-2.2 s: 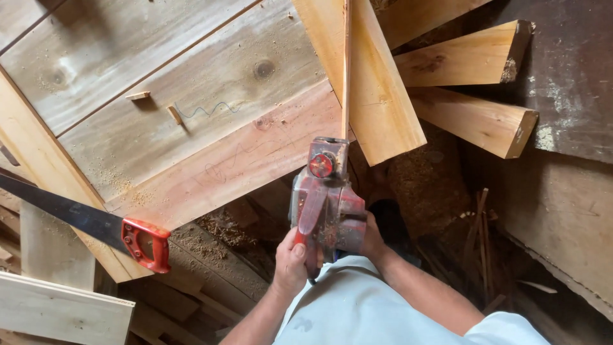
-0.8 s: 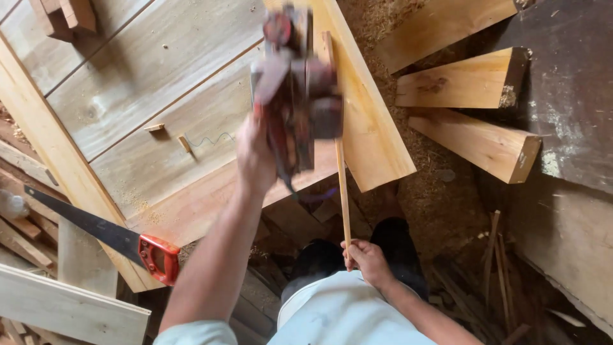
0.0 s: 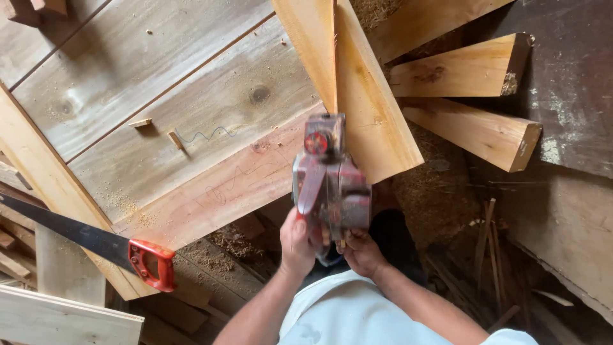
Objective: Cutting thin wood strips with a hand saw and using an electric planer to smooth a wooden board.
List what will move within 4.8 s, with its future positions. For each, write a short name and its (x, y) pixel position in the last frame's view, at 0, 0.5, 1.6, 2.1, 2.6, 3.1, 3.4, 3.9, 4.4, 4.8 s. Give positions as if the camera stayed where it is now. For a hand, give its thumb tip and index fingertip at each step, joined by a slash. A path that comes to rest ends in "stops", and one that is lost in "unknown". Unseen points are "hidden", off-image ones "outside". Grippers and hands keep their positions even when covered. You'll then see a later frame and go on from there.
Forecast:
red electric planer: (329, 184) (340, 22) (331, 189) (334, 48) (233, 70) (215, 102) (215, 102) (218, 109) (284, 185) (319, 220)
long thin wood strip: (334, 101) (340, 144) (336, 105) (341, 150) (352, 139) (399, 107) (346, 202) (346, 157) (328, 137) (328, 130)
left hand: (302, 220)/(319, 215) (300, 8)/(326, 13) (308, 229)/(323, 216) (302, 60)/(321, 70) (197, 68)/(229, 89) (319, 201)/(316, 192) (269, 193)/(270, 195) (188, 106)/(221, 118) (253, 200)/(276, 207) (294, 251)/(311, 254)
right hand: (346, 233)/(344, 232) (353, 242)/(350, 249) (347, 226)/(344, 234) (359, 235)/(352, 236) (357, 244)/(352, 244) (315, 237)/(312, 232) (439, 231)/(429, 217) (353, 241)/(349, 221) (339, 240)/(336, 234) (340, 239)/(342, 242)

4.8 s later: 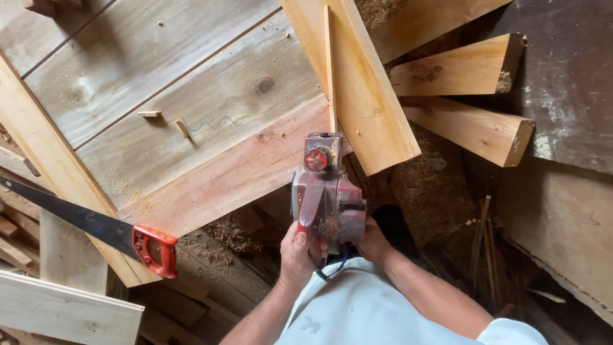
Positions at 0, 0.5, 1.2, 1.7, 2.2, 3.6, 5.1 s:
red electric planer: (326, 199) (329, 115) (314, 127) (324, 171) (329, 26) (330, 85) (260, 62)
long thin wood strip: (332, 120) (334, 147) (333, 110) (330, 103) (335, 133) (342, 158) (297, 181)
left hand: (302, 229)/(317, 233) (301, 137)/(320, 146) (286, 155)/(307, 161) (302, 202)/(318, 200) (301, 17)/(321, 29) (310, 102)/(327, 113) (195, 241)/(179, 245)
right hand: (343, 225)/(345, 228) (341, 227)/(339, 223) (344, 215)/(336, 215) (341, 219)/(340, 223) (350, 229)/(343, 229) (349, 214)/(345, 217) (238, 199)/(237, 195)

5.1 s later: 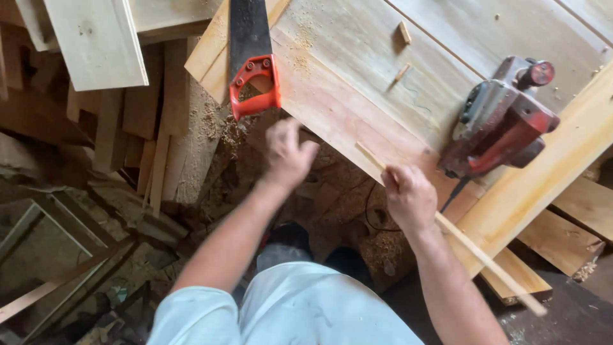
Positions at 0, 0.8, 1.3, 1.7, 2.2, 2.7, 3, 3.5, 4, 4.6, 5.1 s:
long thin wood strip: (450, 228) (361, 94) (351, 65) (349, 56) (350, 55) (351, 54) (350, 53) (353, 50) (373, 51) (394, 52) (359, 53)
hand saw with orange handle: (249, 34) (229, 56) (224, 75) (245, 95) (238, 123) (240, 106) (242, 116) (228, 90) (255, 92) (234, 108) (209, 10)
left hand: (314, 145)/(301, 131) (212, 132)/(212, 123) (222, 149)/(207, 130) (249, 167)/(234, 147) (245, 207)/(228, 189) (251, 189)/(234, 168) (254, 204)/(236, 184) (241, 175)/(228, 145) (260, 148)/(238, 121) (245, 181)/(232, 159) (227, 81)/(216, 52)
right hand: (383, 172)/(386, 169) (299, 44)/(302, 47) (289, 45)/(290, 52) (289, 44)/(289, 50) (299, 46)/(298, 51) (298, 44)/(300, 50) (301, 46)/(300, 51) (312, 35)/(315, 43) (254, 43)/(271, 44) (342, 29)/(344, 25) (294, 46)/(299, 42)

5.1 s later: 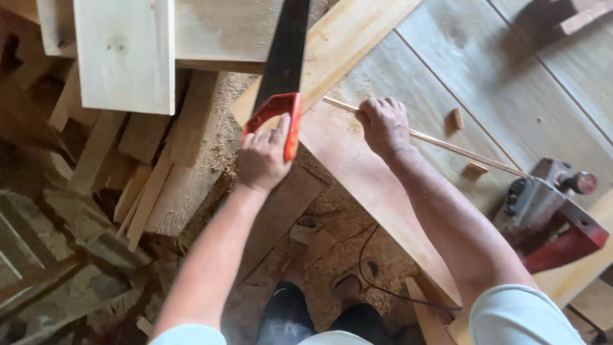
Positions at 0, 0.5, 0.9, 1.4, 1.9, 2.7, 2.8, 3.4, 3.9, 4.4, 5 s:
long thin wood strip: (426, 138) (459, 138) (557, 204) (445, 130) (420, 132) (418, 133) (419, 129) (421, 129) (422, 131) (502, 209) outside
hand saw with orange handle: (284, 67) (290, 73) (290, 73) (280, 80) (323, 143) (334, 146) (331, 152) (321, 175) (320, 100) (287, 74) (287, 74)
small wood offcut: hidden hidden (386, 130) (440, 149) stops
left hand: (288, 142)/(287, 114) (338, 151)/(320, 146) (386, 135)/(390, 134) (287, 152)/(285, 146) (311, 216)/(297, 197) (324, 222)/(315, 199) (320, 231)/(311, 207) (307, 263)/(298, 241) (305, 174)/(310, 152) (364, 190)/(355, 182) (438, 195)/(431, 183)
right hand: (355, 114)/(363, 112) (352, 145)/(367, 142) (443, 153)/(443, 155) (360, 117)/(353, 111) (352, 109)/(355, 112) (354, 106)/(363, 115) (369, 116)/(365, 114) (360, 103)/(363, 111) (353, 108)/(356, 108) (380, 190)/(383, 189) (451, 258)/(444, 265)

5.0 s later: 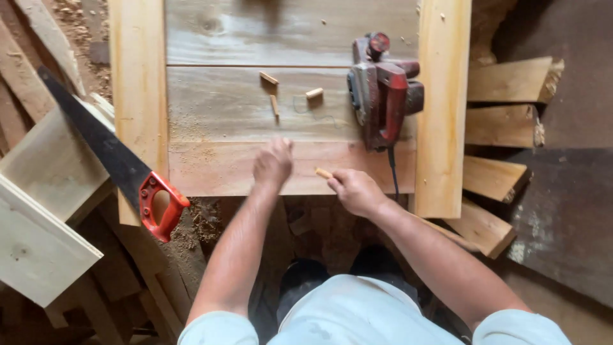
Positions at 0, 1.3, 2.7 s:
red electric planer: (383, 94) (398, 114) (444, 150)
long thin wood strip: (407, 216) (414, 190) (393, 218)
small wood offcut: (286, 143) (286, 122) (286, 122)
left hand: (292, 144)/(280, 141) (427, 98)/(425, 124) (457, 152)/(453, 168)
right hand: (327, 180)/(333, 186) (409, 258)/(399, 252) (390, 251)/(385, 250)

